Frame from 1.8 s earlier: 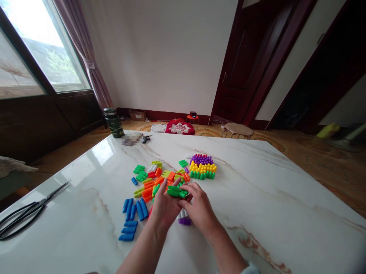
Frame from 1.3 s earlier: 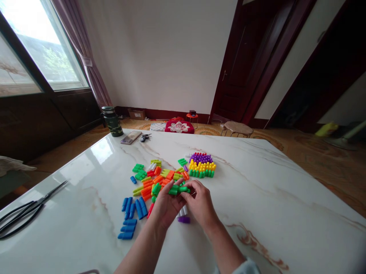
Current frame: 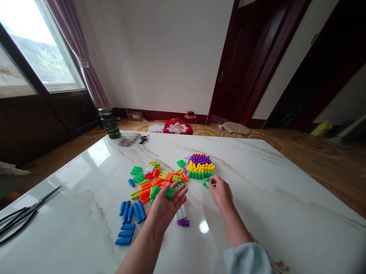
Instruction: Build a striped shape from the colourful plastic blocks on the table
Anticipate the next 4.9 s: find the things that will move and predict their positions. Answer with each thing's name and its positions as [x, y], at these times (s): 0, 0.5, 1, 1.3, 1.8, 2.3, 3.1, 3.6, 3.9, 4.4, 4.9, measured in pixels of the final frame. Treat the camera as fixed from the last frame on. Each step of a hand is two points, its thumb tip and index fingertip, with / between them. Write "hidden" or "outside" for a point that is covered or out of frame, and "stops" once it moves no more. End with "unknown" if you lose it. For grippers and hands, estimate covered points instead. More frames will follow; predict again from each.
green plastic block: [208, 182] [216, 175] stops
green plastic block: [170, 193] [170, 193] [170, 194] [174, 192] [175, 193] [176, 193] [184, 185] stops
right hand: [209, 183]/[209, 181] [219, 178]/[218, 170] [219, 178]/[218, 169] [204, 182]/[203, 176] [175, 200]/[170, 191] [178, 198]/[172, 187] [189, 181]/[187, 181] [186, 184]/[185, 181] [186, 183]/[184, 182] [183, 187]/[185, 186] [183, 187]/[184, 182]

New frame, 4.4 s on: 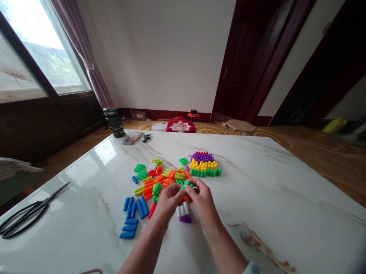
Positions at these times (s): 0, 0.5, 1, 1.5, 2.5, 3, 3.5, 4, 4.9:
green plastic block: [186, 185] [186, 183] [194, 179] [200, 178] [197, 181] [196, 181] [182, 186] [187, 185] [183, 183]
green plastic block: [157, 188] [157, 188] [157, 188] [157, 188] [159, 189] [156, 186] [173, 191] [177, 194] hidden
green plastic block: [156, 199] [156, 199] hidden hidden [161, 200] [164, 198] [167, 197] [173, 200] [179, 203]
left hand: [189, 187]/[184, 192] [188, 186]/[186, 190] [185, 186]/[185, 185] [159, 192]/[157, 180] [161, 203]/[165, 188] [159, 188]/[162, 185] [174, 182]/[174, 184] [180, 182]/[181, 184] [185, 191]/[182, 189]
right hand: [185, 184]/[187, 183] [184, 184]/[186, 179] [194, 177]/[194, 180] [202, 176]/[201, 180] [197, 179]/[197, 182] [196, 179]/[197, 183] [187, 182]/[183, 183] [191, 180]/[191, 187] [184, 186]/[184, 182]

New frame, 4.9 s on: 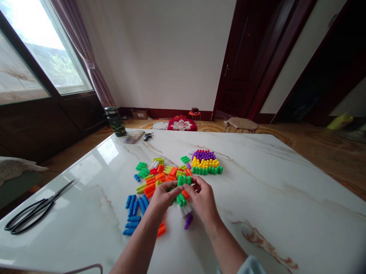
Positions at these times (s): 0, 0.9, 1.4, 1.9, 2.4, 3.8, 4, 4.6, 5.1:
green plastic block: [184, 181] [196, 173] stops
green plastic block: hidden [173, 192] [172, 193] [180, 187] [197, 180] [205, 174] stops
left hand: [186, 188]/[184, 187] [182, 181]/[179, 181] [179, 178]/[178, 180] [169, 175]/[178, 174] [178, 179]/[183, 175] [176, 179]/[180, 177] [175, 178]/[178, 176] [166, 176]/[167, 175] [174, 188]/[177, 185]
right hand: [185, 184]/[185, 180] [201, 180]/[200, 181] [198, 182]/[196, 177] [184, 194]/[178, 183] [203, 184]/[197, 177] [206, 182]/[205, 177] [205, 184]/[204, 178] [193, 196]/[192, 189] [190, 199]/[188, 194]

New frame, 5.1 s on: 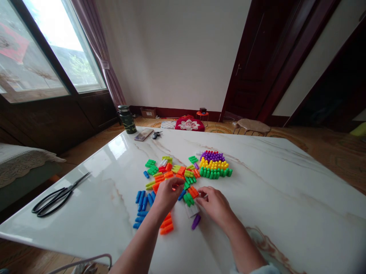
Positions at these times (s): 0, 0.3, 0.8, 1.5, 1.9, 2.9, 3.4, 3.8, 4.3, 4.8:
green plastic block: [193, 159] [193, 159] [190, 159] [198, 185] [218, 180] [223, 175] stops
green plastic block: [150, 163] [150, 163] [150, 163] [150, 163] [150, 163] [150, 163] [150, 163] [156, 161] [166, 157] [199, 187]
green plastic block: [153, 170] [153, 170] [153, 170] [153, 170] [153, 170] [153, 170] [153, 169] [154, 168] [165, 165] [188, 190]
left hand: [183, 187]/[185, 184] [188, 192]/[193, 188] [187, 191]/[193, 187] [194, 191]/[200, 185] [199, 191]/[201, 186] [188, 187]/[191, 185] [157, 173]/[163, 164] [153, 177]/[160, 164] [170, 163]/[168, 159] [187, 184]/[194, 180]
right hand: [198, 199]/[196, 194] [200, 186]/[197, 185] [194, 159]/[190, 160] [197, 188]/[197, 186] [222, 184]/[220, 180] [224, 183]/[221, 181] [212, 187]/[209, 188] [216, 186]/[212, 187] [210, 186]/[207, 185] [199, 192]/[197, 180]

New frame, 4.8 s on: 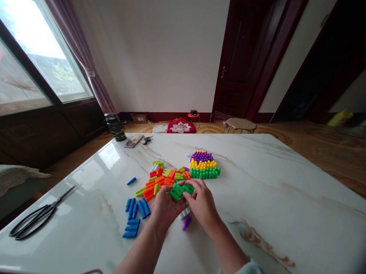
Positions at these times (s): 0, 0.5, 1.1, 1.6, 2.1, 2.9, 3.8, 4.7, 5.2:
green plastic block: [186, 189] [191, 194] [186, 204] [191, 193] [194, 193] [195, 195] [213, 186] [195, 178] [195, 178]
green plastic block: [176, 193] [180, 191] [166, 183] [181, 190] [183, 191] [186, 190] [193, 200] [183, 195] [186, 193]
left hand: [175, 187]/[182, 182] [183, 185]/[184, 185] [162, 178]/[166, 177] [176, 180]/[179, 182] [184, 182]/[184, 185] [191, 187]/[188, 188] [192, 192]/[194, 193] [184, 186]/[184, 189] [187, 184]/[190, 188]
right hand: [188, 193]/[185, 181] [189, 192]/[193, 190] [184, 196]/[190, 200] [188, 188]/[193, 193] [191, 186]/[195, 191] [193, 193]/[194, 193] [216, 186]/[214, 183] [198, 188]/[194, 183] [190, 194]/[187, 185]

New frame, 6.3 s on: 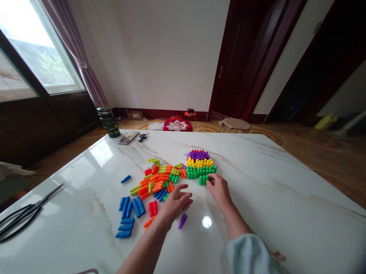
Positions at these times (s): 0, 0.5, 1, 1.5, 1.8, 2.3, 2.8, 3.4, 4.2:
left hand: [194, 192]/[189, 188] [194, 192]/[189, 188] [194, 192]/[190, 188] [194, 192]/[190, 189] [193, 192]/[191, 189] [194, 192]/[191, 189] [193, 191]/[190, 189] [177, 183]/[177, 181] [150, 189]/[151, 191]
right hand: [210, 182]/[208, 178] [204, 182]/[205, 184] [202, 190]/[204, 182] [207, 182]/[208, 179] [208, 184]/[208, 180] [204, 188]/[201, 184] [202, 185]/[199, 180] [200, 186]/[198, 183] [191, 196]/[190, 197]

